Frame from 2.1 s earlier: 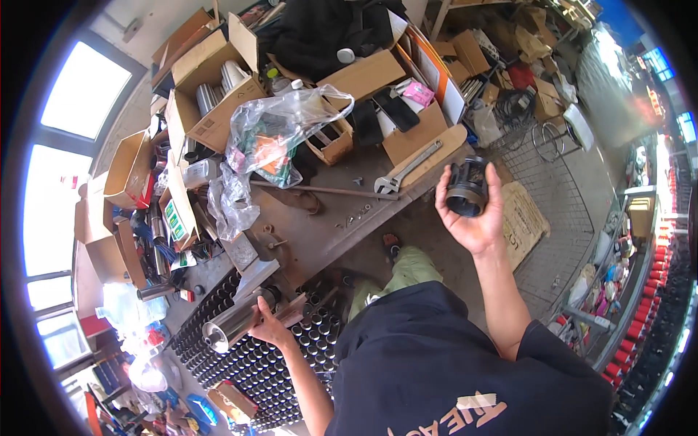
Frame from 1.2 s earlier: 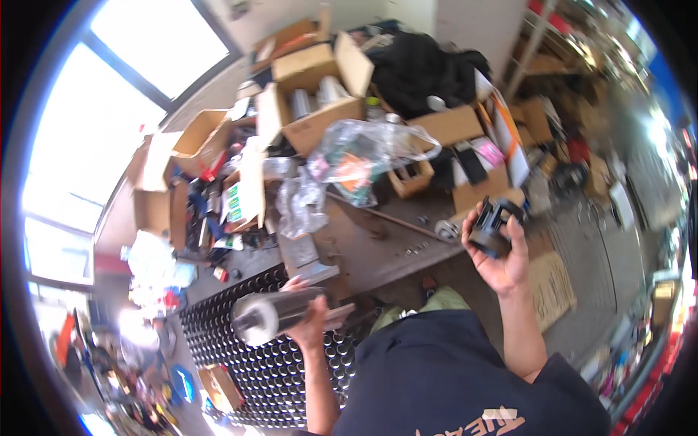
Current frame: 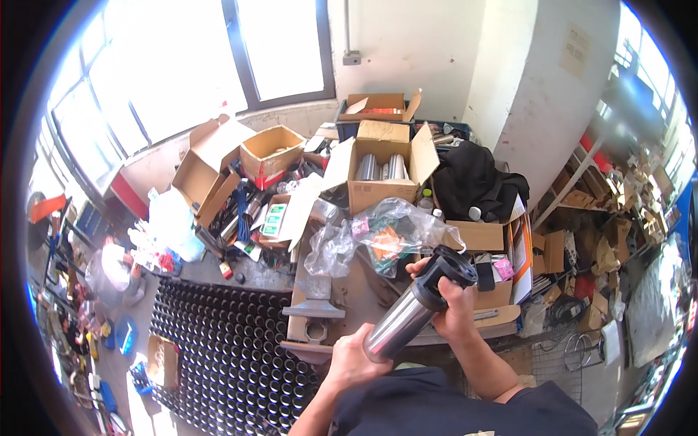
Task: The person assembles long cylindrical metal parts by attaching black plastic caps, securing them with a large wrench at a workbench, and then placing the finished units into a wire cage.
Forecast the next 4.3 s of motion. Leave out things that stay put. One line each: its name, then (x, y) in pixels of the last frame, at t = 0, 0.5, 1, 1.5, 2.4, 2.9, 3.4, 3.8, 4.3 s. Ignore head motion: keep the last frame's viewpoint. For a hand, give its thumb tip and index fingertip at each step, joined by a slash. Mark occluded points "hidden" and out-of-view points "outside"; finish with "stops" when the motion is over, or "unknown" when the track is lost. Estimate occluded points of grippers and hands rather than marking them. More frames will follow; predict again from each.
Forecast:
stainless steel cylinder: (399, 324) (388, 326) (406, 322) (409, 321) (402, 314) (384, 306) (391, 327) (393, 321) (385, 336)
black plastic cap: (444, 278) (435, 256) (481, 264) (454, 257) (427, 240) (416, 244) (412, 266) (418, 254) (412, 280)
left hand: (390, 360)/(378, 335) (368, 368)/(396, 368) (400, 363)/(408, 340) (384, 371)/(414, 351) (394, 361)/(414, 332) (382, 342)/(367, 319) (376, 375)/(404, 342) (391, 370)/(404, 330) (375, 384)/(398, 348)
right hand: (445, 280)/(429, 258) (445, 279)/(401, 242) (480, 288)/(460, 245) (481, 280)/(434, 232) (451, 262)/(422, 224) (420, 245)/(403, 221) (440, 292)/(407, 247) (447, 273)/(393, 226) (446, 311)/(401, 254)

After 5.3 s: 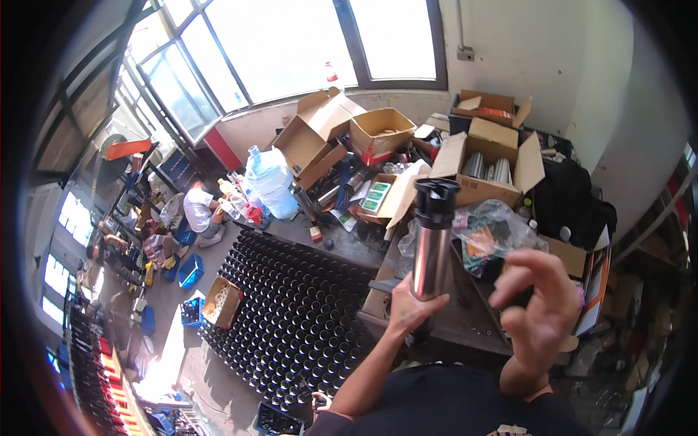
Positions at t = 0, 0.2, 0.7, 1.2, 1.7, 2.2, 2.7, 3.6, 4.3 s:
stainless steel cylinder: (430, 267) (389, 260) (365, 291) (364, 287) (380, 297) (374, 295) (376, 299) (382, 294) hidden
black plastic cap: (435, 203) (374, 202) (323, 256) (322, 254) (358, 280) (368, 278) (371, 277) (391, 269) (397, 251)
long dark metal rod: (480, 296) (480, 296) (480, 296) (480, 296) (477, 288) (479, 309) (456, 305) (375, 307) (421, 196)
left hand: (444, 297)/(430, 279) (415, 291)/(403, 286) (377, 288)/(374, 281) (374, 282)/(370, 282) (398, 289)/(379, 290) (397, 289)/(371, 264) (395, 275)/(367, 272) (406, 273)/(361, 270) (408, 269)/(381, 260)
right hand: (486, 306)/(502, 246) (427, 351)/(440, 318) (474, 416)/(469, 400) (486, 333)/(491, 324) (495, 326)/(501, 322) (501, 357)/(506, 362) (506, 355)/(515, 360) (482, 367)/(487, 336) (411, 168)/(415, 174)

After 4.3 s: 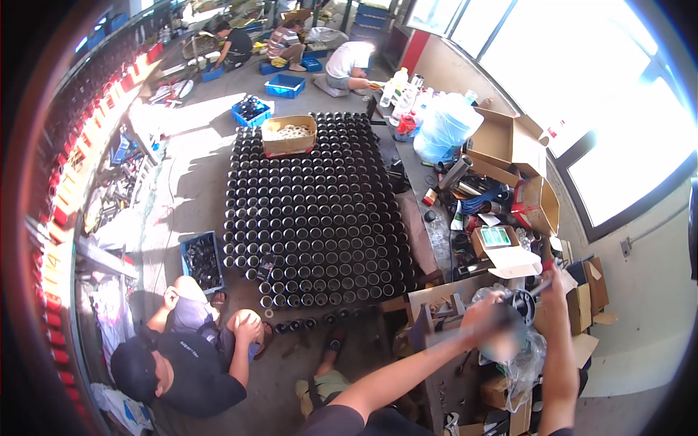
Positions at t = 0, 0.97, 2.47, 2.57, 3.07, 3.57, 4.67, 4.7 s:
stainless steel cylinder: hidden (476, 303) (471, 321) (478, 318) (478, 314) (461, 308) hidden hidden
black plastic cap: (517, 308) (505, 298) (501, 321) (506, 315) (508, 313) (488, 300) hidden hidden
long dark metal rod: (540, 288) (480, 266) (509, 273) (471, 313) (559, 380) (468, 285) (491, 380) (478, 350)
left hand: (507, 325)/(500, 299) (508, 321)/(502, 296) (497, 333)/(496, 308) (499, 328)/(496, 303) (497, 327)/(495, 308) (487, 316)/(484, 293) (502, 322)/(500, 307) (499, 326)/(499, 311)
right hand: (552, 266)/(550, 271) (546, 310)/(546, 316) (511, 231)/(508, 236) (526, 260)/(524, 263) (448, 335)/(453, 332) (528, 305)/(528, 301) (453, 326)/(453, 317) (445, 304)/(443, 296)

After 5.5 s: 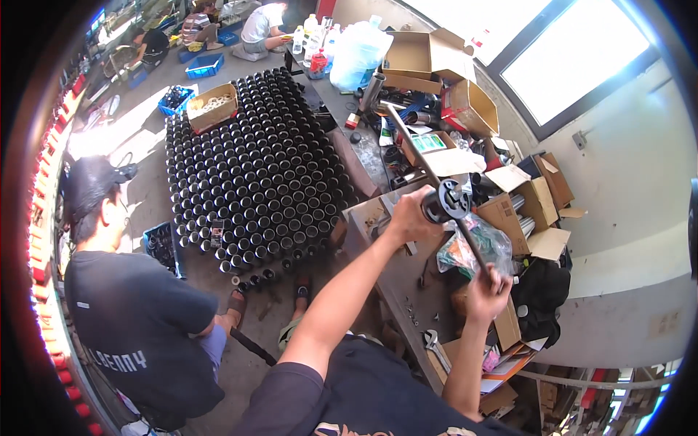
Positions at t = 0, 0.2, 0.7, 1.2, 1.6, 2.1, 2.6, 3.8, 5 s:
stainless steel cylinder: (423, 213) (419, 201) (419, 190) (407, 216) (404, 208) (404, 208) (404, 208) (404, 208) (406, 217)
black plastic cap: (448, 202) (443, 192) (441, 178) (427, 184) (432, 172) (432, 172) (425, 168) (428, 177) (399, 188)
long dark metal rod: (444, 196) (454, 208) (453, 191) (417, 252) (333, 174) (393, 186) (429, 162) (428, 192) (381, 235)
left hand: (444, 224)/(440, 197) (439, 216)/(438, 186) (440, 205)/(436, 178) (431, 214)/(427, 182) (259, 211)/(272, 208) (310, 221)/(298, 220) (354, 170)/(338, 161) (359, 109)/(342, 117) (401, 222)/(403, 204)
right hand: (512, 275)/(505, 286) (517, 282)/(504, 272) (483, 279)/(490, 275) (372, 299)/(351, 307) (304, 204)/(282, 209) (476, 172)/(493, 159) (479, 172)/(484, 166) (485, 243)/(487, 245) (409, 339)/(420, 360)

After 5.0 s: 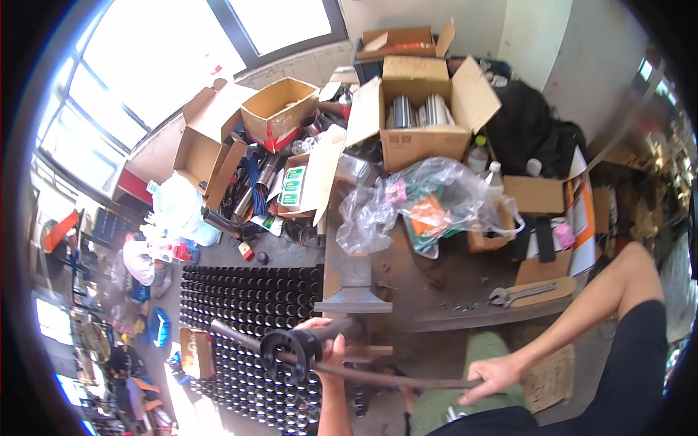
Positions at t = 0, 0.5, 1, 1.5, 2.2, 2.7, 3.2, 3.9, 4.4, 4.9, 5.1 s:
stainless steel cylinder: (333, 336) (336, 337) (340, 334) (330, 331) (330, 331) (330, 331) (330, 331) (309, 328) (316, 326) (338, 338) (376, 394)
black plastic cap: (290, 354) (279, 344) (310, 321) (287, 309) (271, 317) (284, 328) (282, 329) (284, 307) (287, 308) (324, 321) (443, 429)
long dark metal rod: (340, 372) (307, 376) (287, 397) (292, 371) (266, 292) (295, 315) (295, 303) (393, 307) (411, 284) (448, 253) (460, 320)
left hand: (339, 334)/(319, 325) (343, 352)/(318, 317) (321, 356)/(323, 333) (324, 415)/(304, 407) (241, 390)/(236, 394) (227, 359)/(227, 364) (229, 331)/(213, 331) (288, 311)/(302, 300) (308, 303)/(325, 303) (309, 318)/(324, 310) (373, 390)/(393, 358)
right hand: (459, 404)/(492, 392) outside outside (284, 202)/(274, 206) (312, 198)/(306, 184) (373, 215)/(374, 198) (410, 244)/(411, 223) (480, 230)/(485, 219) (507, 221)/(505, 208) (512, 207)/(517, 203) (504, 299)/(510, 299)

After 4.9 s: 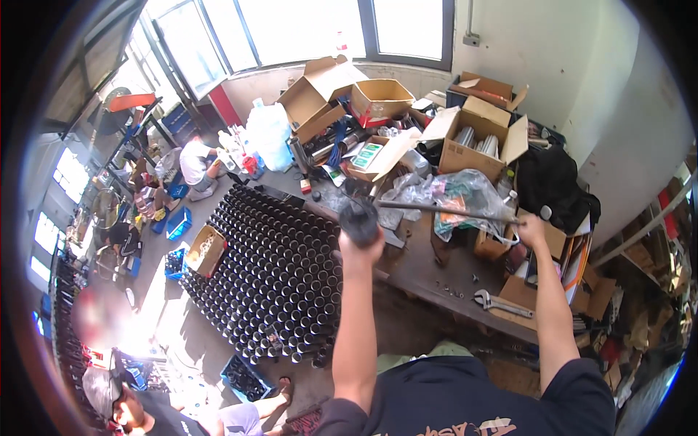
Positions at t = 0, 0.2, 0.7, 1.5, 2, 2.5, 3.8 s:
stainless steel cylinder: (361, 231) (373, 257) (358, 258) (353, 263) (354, 262) (350, 262) (325, 262)
black plastic cap: (359, 216) (404, 317) (409, 341) (397, 339) (398, 338) (393, 341) (368, 332)
long dark metal rod: (453, 211) (449, 254) (428, 263) (421, 267) (420, 264) (422, 276) (422, 276)
left hand: (346, 218)/(359, 218) (369, 265)/(391, 255) (327, 269)/(380, 251) (333, 260)/(370, 252) (329, 263)/(372, 257) (322, 278)/(356, 251) (307, 262)/(346, 262)
right hand: (512, 226)/(517, 226) (482, 300)/(488, 307) (440, 304)/(443, 314) (421, 312)/(424, 320) (414, 311)/(416, 318) (435, 313)/(436, 318) (462, 330)/(465, 335)

